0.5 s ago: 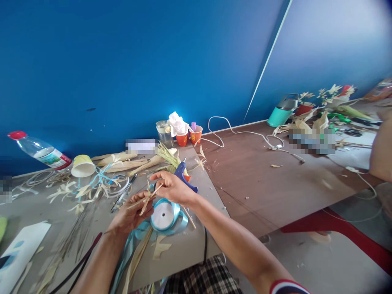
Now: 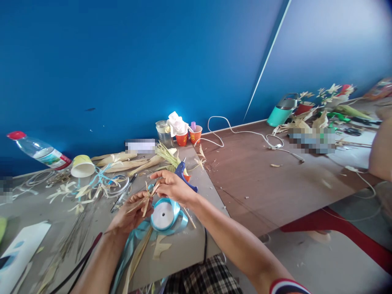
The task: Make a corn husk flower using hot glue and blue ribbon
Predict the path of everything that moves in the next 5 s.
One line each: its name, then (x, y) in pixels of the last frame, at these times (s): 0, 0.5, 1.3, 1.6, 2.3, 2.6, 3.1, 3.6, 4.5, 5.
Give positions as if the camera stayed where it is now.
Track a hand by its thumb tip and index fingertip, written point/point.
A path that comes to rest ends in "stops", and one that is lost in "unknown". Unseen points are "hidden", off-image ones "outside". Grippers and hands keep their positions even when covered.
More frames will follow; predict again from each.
corn husk flower on a thin stem: (148, 197) (135, 183) (123, 180) (122, 180) (124, 183) (127, 181) stops
blue hot glue gun: (182, 173) (182, 173) (176, 173) (176, 176) (170, 173) (141, 193) (146, 197) stops
left hand: (148, 199)/(149, 200) (137, 185)/(139, 185) (126, 183)/(128, 183) (125, 184)/(128, 185) (125, 185)/(129, 186) (127, 186)/(132, 187) (131, 186)/(133, 189) (130, 186)/(131, 193) stops
right hand: (155, 190)/(151, 179) (160, 178)/(160, 182) (175, 180)/(184, 172) (181, 190)/(185, 178) (173, 192)/(172, 179) (151, 208)/(151, 198) (150, 211)/(153, 205) (149, 206)/(154, 202) (151, 206)/(157, 205) (150, 205)/(157, 206)

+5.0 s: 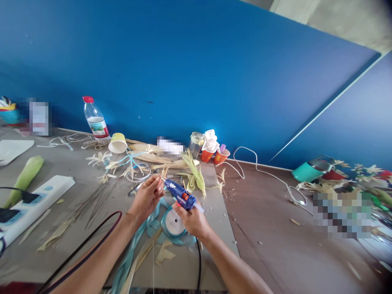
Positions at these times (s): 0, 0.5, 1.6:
blue hot glue gun: (180, 194) (191, 190) (198, 185)
right hand: (173, 204)/(177, 207) (186, 204)/(185, 195) (206, 192)/(190, 196)

